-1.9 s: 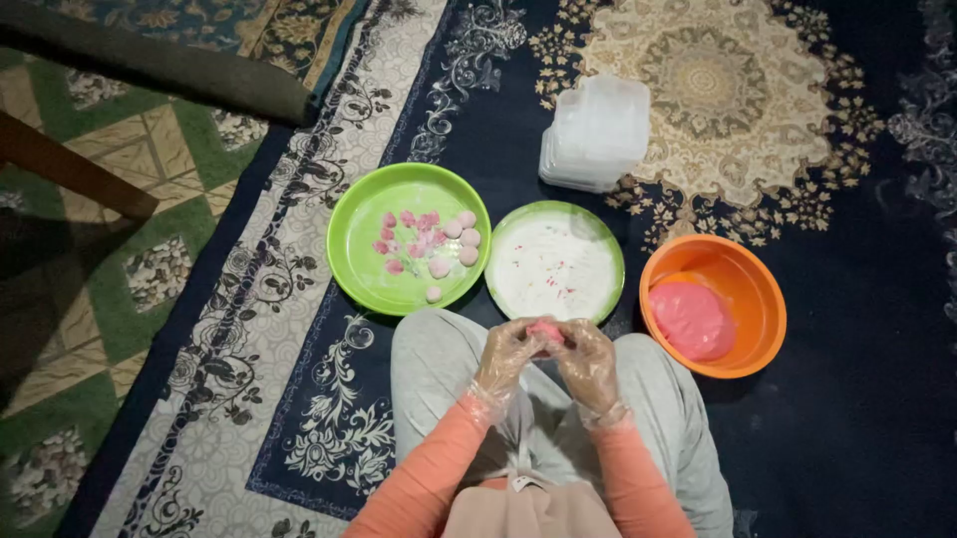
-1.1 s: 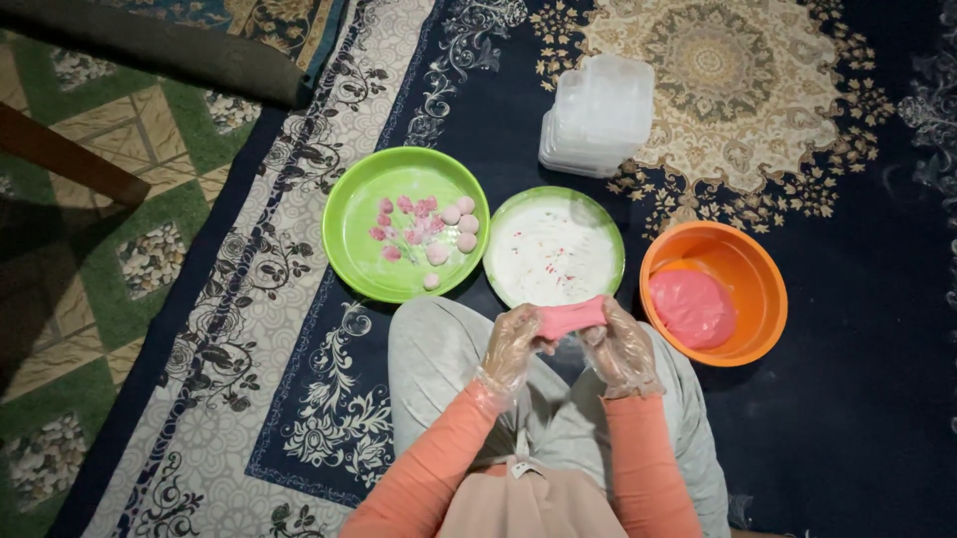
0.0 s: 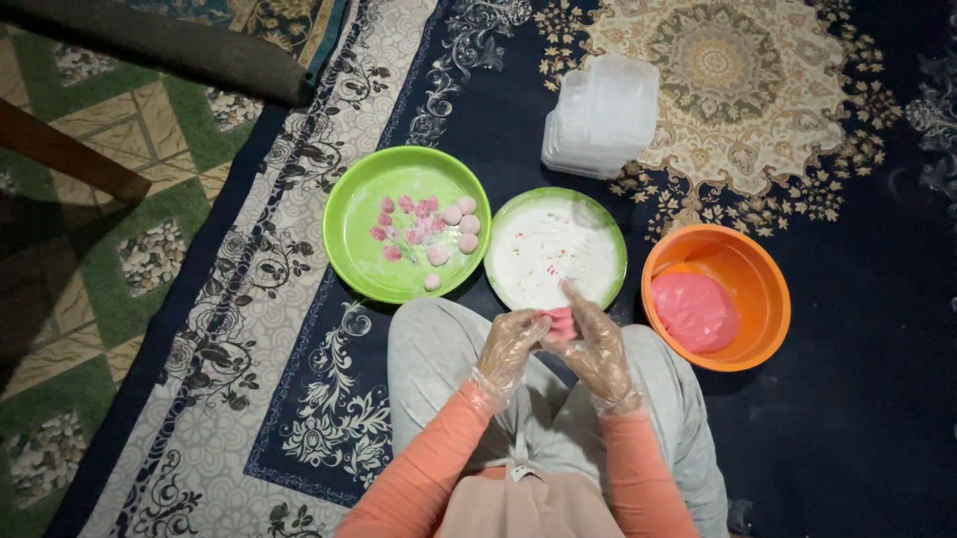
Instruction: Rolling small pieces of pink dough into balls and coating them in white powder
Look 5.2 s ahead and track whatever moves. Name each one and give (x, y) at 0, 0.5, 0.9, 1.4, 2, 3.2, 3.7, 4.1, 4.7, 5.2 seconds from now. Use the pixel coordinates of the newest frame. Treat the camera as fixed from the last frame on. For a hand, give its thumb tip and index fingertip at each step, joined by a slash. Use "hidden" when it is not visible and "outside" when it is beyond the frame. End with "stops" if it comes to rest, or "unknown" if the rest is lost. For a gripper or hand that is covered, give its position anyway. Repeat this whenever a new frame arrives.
small piece of pink dough: (559, 323) (570, 322) (578, 317) (572, 301) (565, 315) (568, 296) (570, 296) (563, 322) (578, 316) (573, 296)
left hand: (554, 317)/(555, 314) (548, 319)/(554, 322) (535, 317)/(543, 327) (552, 314)/(562, 302) (564, 305)/(567, 309) (536, 308)/(541, 300) (571, 318)/(567, 299) (565, 311)/(563, 318) (548, 306)/(552, 312) (537, 294)/(542, 294)
right hand: (538, 338)/(565, 288) (592, 314)/(599, 311) (629, 300)/(625, 309) (590, 316)/(590, 298) (545, 329)/(561, 287) (592, 313)/(600, 279) (566, 317)/(592, 277) (545, 334)/(553, 306) (605, 322)/(615, 303) (605, 315)/(616, 280)

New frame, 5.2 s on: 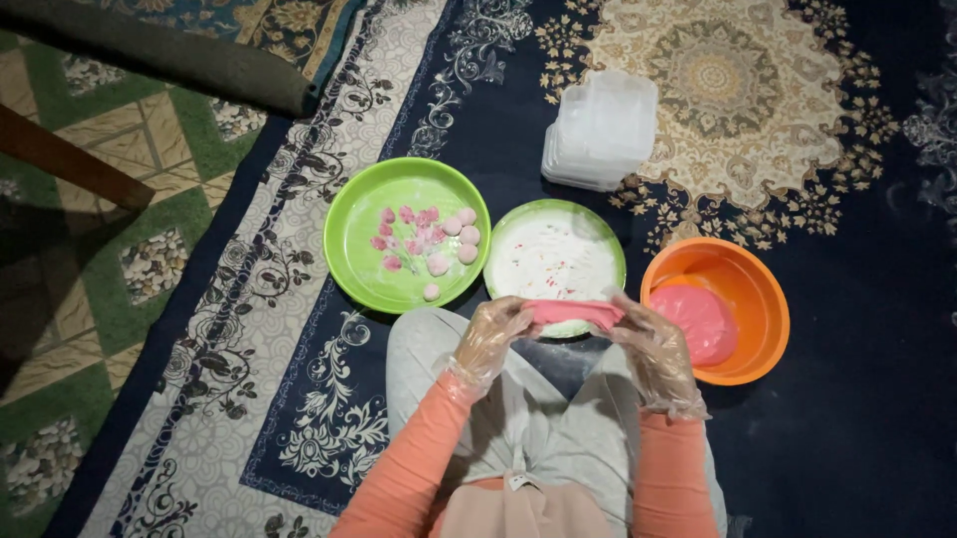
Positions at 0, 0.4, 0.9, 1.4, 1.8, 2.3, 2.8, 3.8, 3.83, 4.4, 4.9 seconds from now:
small piece of pink dough: (571, 311) (576, 307) (565, 322) (573, 323) (580, 320) (579, 297) (573, 323) (581, 330) (582, 330) (581, 303) (575, 328)
left hand: (535, 309)/(540, 309) (576, 325)/(574, 304) (578, 322)/(577, 317) (548, 314)/(558, 316) (529, 306)/(539, 317) (566, 321)/(567, 305) (582, 332)/(579, 318) (537, 312)/(542, 321) (536, 311)/(541, 321) (563, 320)/(562, 299) (590, 347)/(581, 317)
right hand: (603, 330)/(614, 295) (594, 325)/(617, 293) (555, 336)/(574, 299) (591, 332)/(598, 314) (633, 318)/(639, 309) (609, 326)/(624, 294) (563, 339)/(584, 296) (623, 335)/(633, 321) (623, 335)/(634, 320) (612, 333)/(634, 297) (557, 351)/(587, 298)

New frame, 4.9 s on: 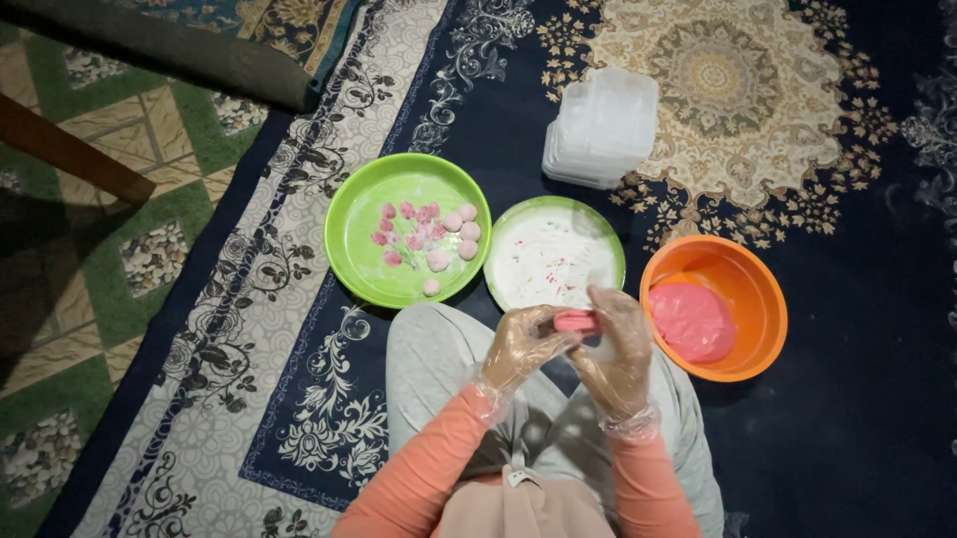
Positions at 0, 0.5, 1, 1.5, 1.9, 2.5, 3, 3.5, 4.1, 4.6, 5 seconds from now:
small piece of pink dough: (576, 321) (575, 327) (583, 321) (585, 309) (581, 314) (582, 334) (589, 329) (593, 298) (582, 324) stops
left hand: (591, 340)/(582, 311) (560, 315)/(561, 319) (539, 301)/(545, 308) (557, 311)/(554, 303) (590, 336)/(583, 309) (577, 331)/(576, 329) (554, 320)/(556, 334) (574, 320)/(572, 309) (595, 329)/(591, 321) (557, 313)/(562, 321) (538, 310)/(545, 316)
right hand: (558, 344)/(588, 292) (575, 341)/(585, 323) (613, 331)/(621, 314) (622, 332)/(632, 289) (569, 335)/(615, 287) (574, 354)/(587, 327) (632, 316)/(635, 307) (616, 327)/(630, 285) (556, 341)/(582, 298) (597, 339)/(607, 321) (617, 332)/(626, 312)

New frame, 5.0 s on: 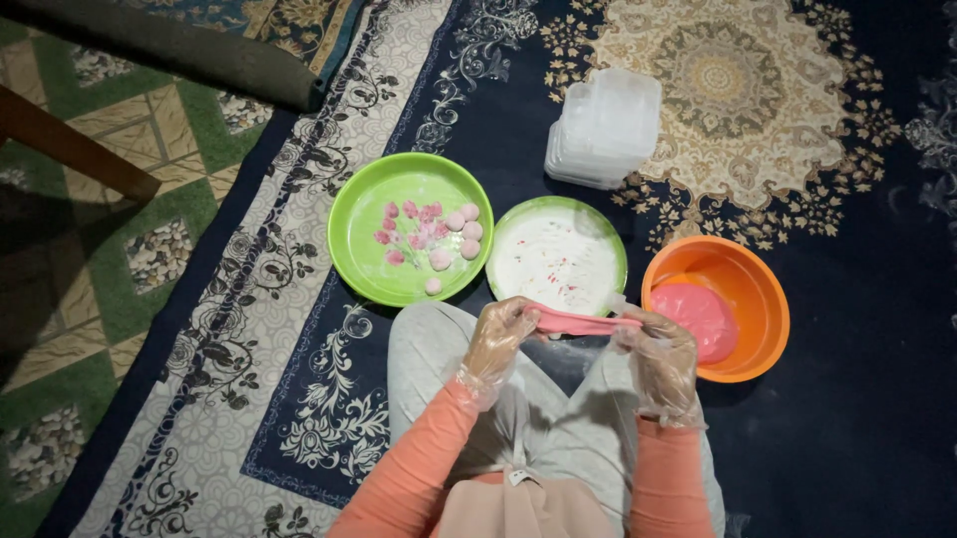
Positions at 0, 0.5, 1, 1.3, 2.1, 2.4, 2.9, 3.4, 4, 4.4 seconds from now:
small piece of pink dough: (577, 323) (582, 301) (581, 324) (577, 343) (581, 331) (585, 315) (569, 316) (541, 358) (517, 379) (552, 349)
left hand: (540, 308)/(547, 314) (559, 310)/(565, 295) (600, 339)/(594, 314) (582, 338)/(580, 334) (552, 317)/(561, 323) (558, 311)/(565, 309) (569, 336)/(568, 312) (547, 355)/(550, 348) (526, 374)/(523, 368) (542, 344)/(545, 354)
right hand: (618, 330)/(627, 311) (612, 331)/(625, 294) (556, 341)/(589, 287) (553, 356)/(559, 323) (619, 328)/(618, 331) (601, 326)/(585, 300) (567, 336)/(589, 305) (530, 381)/(575, 328) (507, 398)/(514, 373) (561, 349)/(568, 334)

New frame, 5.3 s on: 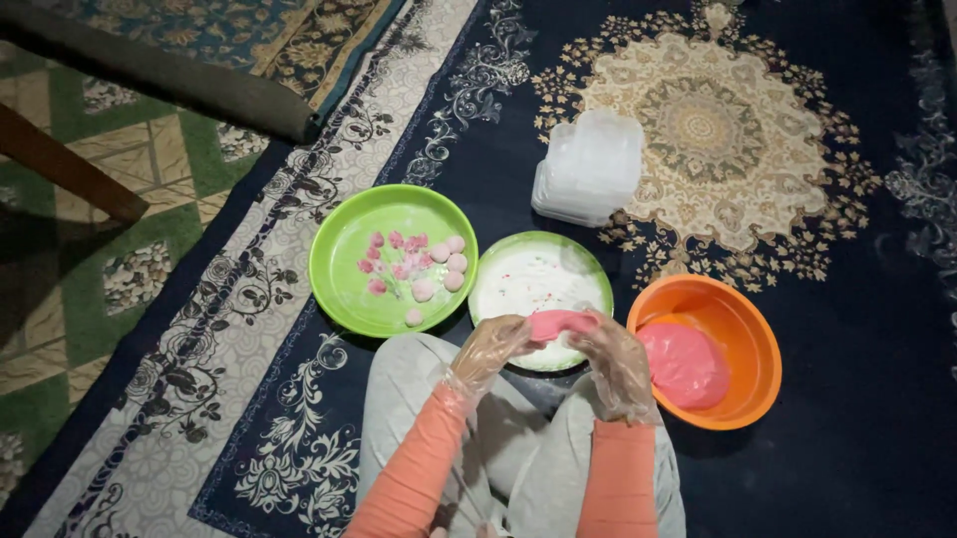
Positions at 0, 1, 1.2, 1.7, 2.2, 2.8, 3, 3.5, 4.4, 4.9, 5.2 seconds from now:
left hand: (543, 334)/(543, 332) (553, 328)/(540, 344) (546, 332)/(533, 347) (533, 330)/(534, 346) (531, 329)/(535, 323) (564, 345)/(550, 324) (565, 332)/(559, 336) (545, 328)/(546, 340) (542, 342)/(539, 335) (556, 344)/(549, 318) (548, 329)/(549, 326)
right hand: (593, 376)/(601, 322) (541, 353)/(554, 324) (554, 343)/(564, 328) (598, 328)/(602, 327) (597, 328)/(591, 323) (545, 341)/(586, 301) (536, 349)/(567, 306) (561, 338)/(570, 325) (583, 326)/(584, 309) (546, 344)/(569, 310) (531, 349)/(552, 312)

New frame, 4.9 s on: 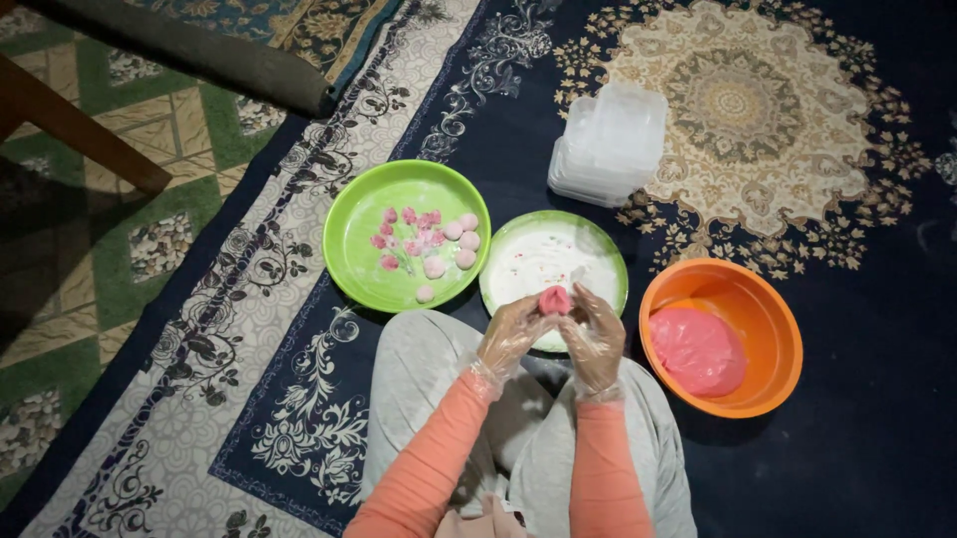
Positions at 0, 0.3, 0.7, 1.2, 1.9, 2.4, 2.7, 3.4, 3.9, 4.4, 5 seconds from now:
left hand: (564, 319)/(558, 293) (558, 304)/(559, 302) (547, 306)/(554, 311) (538, 308)/(543, 317) (543, 304)/(541, 304) (574, 322)/(565, 299) (556, 305)/(556, 307) (547, 311)/(551, 314) (545, 313)/(547, 315) (557, 302)/(555, 299) (573, 293)/(571, 296)
right hand: (554, 319)/(579, 285) (539, 323)/(561, 287) (548, 320)/(560, 306) (582, 311)/(591, 297) (577, 317)/(590, 293) (553, 323)/(585, 284) (540, 329)/(553, 296) (595, 305)/(600, 297) (607, 295)/(595, 289) (579, 310)/(599, 280) (551, 315)/(570, 278)

